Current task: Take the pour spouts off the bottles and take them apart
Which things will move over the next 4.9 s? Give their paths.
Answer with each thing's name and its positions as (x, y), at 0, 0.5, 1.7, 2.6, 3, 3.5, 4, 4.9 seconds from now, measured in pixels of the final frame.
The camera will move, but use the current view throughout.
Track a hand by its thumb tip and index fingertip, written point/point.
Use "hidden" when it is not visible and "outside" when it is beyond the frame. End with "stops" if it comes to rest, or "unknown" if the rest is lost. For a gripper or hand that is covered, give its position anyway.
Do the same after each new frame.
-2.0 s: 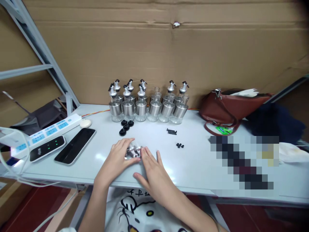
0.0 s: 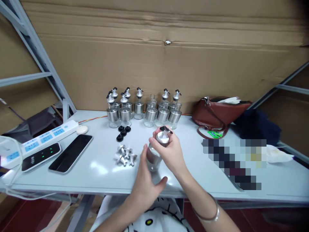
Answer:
glass bottle with steel sleeve: (154, 155) (154, 174) (153, 192) (153, 157) (150, 130) (139, 117) stops
silver pour spout: (163, 136) (157, 152) (186, 155) (170, 161) (154, 125) (140, 108) (128, 112) (163, 173)
black spout lever: (167, 130) (157, 143) hidden (167, 162) (152, 125) (139, 118) (125, 109) (162, 169)
left hand: (162, 174)/(146, 146) (166, 189)/(162, 171) (137, 218)/(169, 196) (160, 168)/(146, 146) (161, 173)/(159, 148) (162, 175)/(164, 156) (173, 184)/(163, 157) (167, 190)/(169, 170)
right hand: (152, 137)/(157, 135) (144, 154)/(148, 157) (157, 141)/(166, 145) (176, 164)/(159, 149) (159, 126)/(155, 123) (142, 110)/(139, 104) (125, 113)/(125, 107) (152, 173)/(156, 166)

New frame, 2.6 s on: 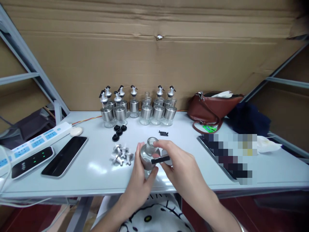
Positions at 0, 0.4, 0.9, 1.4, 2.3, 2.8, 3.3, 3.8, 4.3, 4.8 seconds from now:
glass bottle with steel sleeve: (149, 155) (145, 129) (134, 116) stops
silver pour spout: (164, 159) (148, 123) (134, 106) (121, 112) (158, 171) (147, 166) (148, 167) (146, 170) (148, 172) (148, 173)
black spout lever: (161, 160) (146, 124) (132, 116) (118, 109) (157, 167) (143, 156) (150, 158) (151, 160) (154, 164) (154, 164)
small black spout cap: hidden hidden hidden hidden hidden (139, 156) (145, 155) (146, 156) (149, 159) (150, 159)
black rubber stopper: hidden hidden hidden hidden hidden (147, 173) (148, 178) (143, 179) (145, 180) (145, 181)
left hand: (156, 166)/(141, 145) (157, 171)/(154, 146) (158, 173)/(159, 153) (168, 181)/(159, 154) (162, 188)/(165, 167) (142, 160)/(147, 171) (142, 168)/(150, 173) (157, 172)/(146, 176) (158, 178)/(151, 179) (157, 180)/(153, 179)
right hand: (171, 161)/(153, 147) (154, 124)/(150, 121) (137, 108)/(134, 103) (118, 112)/(118, 106) (147, 171)/(151, 164) (145, 175)/(144, 151) (154, 165)/(148, 157) (152, 166)/(145, 151) (156, 171)/(146, 159) (156, 172)/(147, 160)

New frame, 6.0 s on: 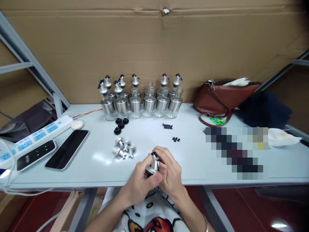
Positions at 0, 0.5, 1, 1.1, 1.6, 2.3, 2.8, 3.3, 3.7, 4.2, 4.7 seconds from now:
silver pour spout: (153, 167) (153, 166) (153, 172) (157, 176) (150, 160) (148, 157) (148, 155) (153, 157) (152, 159) (151, 157) (153, 154)
black spout lever: (157, 157) (157, 156) (159, 162) (166, 163) (168, 144) (161, 130) stops
small black spout cap: hidden hidden hidden hidden (148, 148) (150, 147) (149, 145) (161, 150) (167, 150) (176, 150) (178, 142)
black rubber stopper: (149, 174) (149, 174) (148, 179) (153, 184) (149, 168) (146, 164) (147, 162) (149, 163) hidden hidden hidden
left hand: (161, 172)/(155, 174) (160, 172)/(155, 174) (168, 180)/(154, 181) (171, 185)/(155, 183) (160, 164)/(150, 160) (153, 159)/(142, 154) (154, 157)/(147, 155) (148, 151)/(160, 161) (154, 159)/(157, 159) (155, 160)/(149, 155) (154, 156)/(150, 150)
right hand: (161, 164)/(150, 153) (160, 163)/(150, 154) (163, 172)/(154, 165) (168, 166)/(160, 170) (170, 144)/(169, 154) (155, 149)/(153, 144) (152, 149)/(152, 137) (160, 150)/(153, 151) (164, 151)/(163, 165) (176, 145)/(172, 156) (177, 143)/(177, 143)

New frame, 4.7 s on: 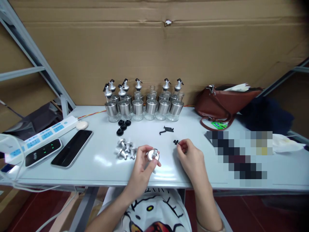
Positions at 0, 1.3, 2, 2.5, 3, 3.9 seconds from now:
silver pour spout: (154, 155) (160, 166) (145, 170) (152, 160) (149, 153) (140, 148)
black rubber stopper: hidden (154, 165) (140, 170) (144, 158) (131, 128) hidden
left hand: (155, 157)/(151, 151) (155, 165)/(157, 162) (135, 155)/(136, 172) (146, 156)/(143, 156) (128, 127)/(133, 127) (133, 121)/(134, 117)
right hand: (178, 145)/(178, 146) (159, 153)/(167, 171) (146, 180)/(146, 176) (157, 152)/(155, 172) (149, 156)/(150, 155) (143, 161)/(139, 153)

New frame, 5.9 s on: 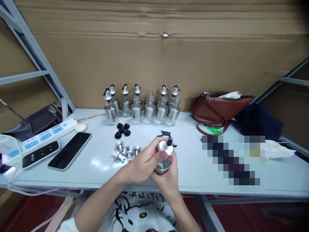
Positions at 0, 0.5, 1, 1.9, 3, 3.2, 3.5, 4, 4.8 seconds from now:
glass bottle with steel sleeve: (163, 162) (161, 164) (164, 163) (163, 161) (124, 112) stops
silver pour spout with black lever: (166, 146) (165, 144) (164, 145) (148, 154) (127, 97) (127, 99) (127, 101) (162, 138) (164, 136)
left hand: (168, 150)/(172, 141) (165, 143)/(172, 149) (166, 151)/(170, 142) (147, 168)/(155, 147) (119, 101)/(126, 96) (119, 103)/(126, 99) (122, 104)/(128, 100) (155, 136)/(159, 138) (156, 136)/(161, 138)
right hand: (148, 164)/(159, 149) (145, 167)/(157, 154) (148, 164)/(161, 146) (148, 163)/(162, 149) (161, 155)/(168, 147) (161, 156)/(167, 147) (175, 156)/(181, 150) (184, 146)/(183, 144) (175, 149)/(172, 148)

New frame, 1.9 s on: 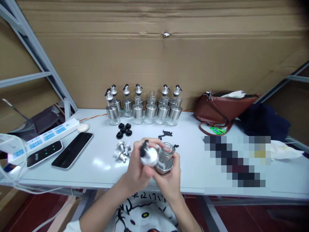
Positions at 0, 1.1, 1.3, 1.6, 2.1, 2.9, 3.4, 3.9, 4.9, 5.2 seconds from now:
glass bottle with steel sleeve: (164, 161) (125, 112) stops
silver pour spout with black lever: (149, 155) (128, 97) (128, 100) (129, 101) (164, 138) (165, 136) (171, 144) (175, 147) stops
left hand: (149, 168)/(156, 147) (120, 101)/(127, 96) (120, 103)/(127, 99) (123, 105)/(129, 100) (156, 136)/(160, 138) (157, 136)/(162, 138) (160, 142)/(167, 145) (166, 147)/(169, 149) (165, 144)/(170, 149) (168, 150)/(171, 148)
right hand: (149, 163)/(163, 149) (163, 156)/(169, 147) (162, 156)/(168, 148) (177, 156)/(183, 151) (186, 146)/(184, 144) (177, 150)/(174, 148) (174, 149)/(174, 152) (176, 150)/(174, 153) (180, 151)/(177, 150) (186, 150)/(179, 144)

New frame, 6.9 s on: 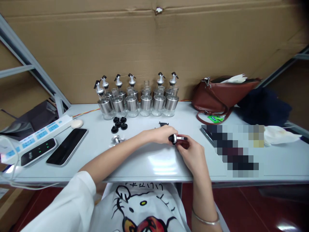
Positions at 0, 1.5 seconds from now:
silver pour spout with black lever: (177, 139) (151, 157)
left hand: (172, 145)/(173, 142) (153, 169)/(149, 173)
right hand: (179, 144)/(176, 137) (154, 159)/(151, 147)

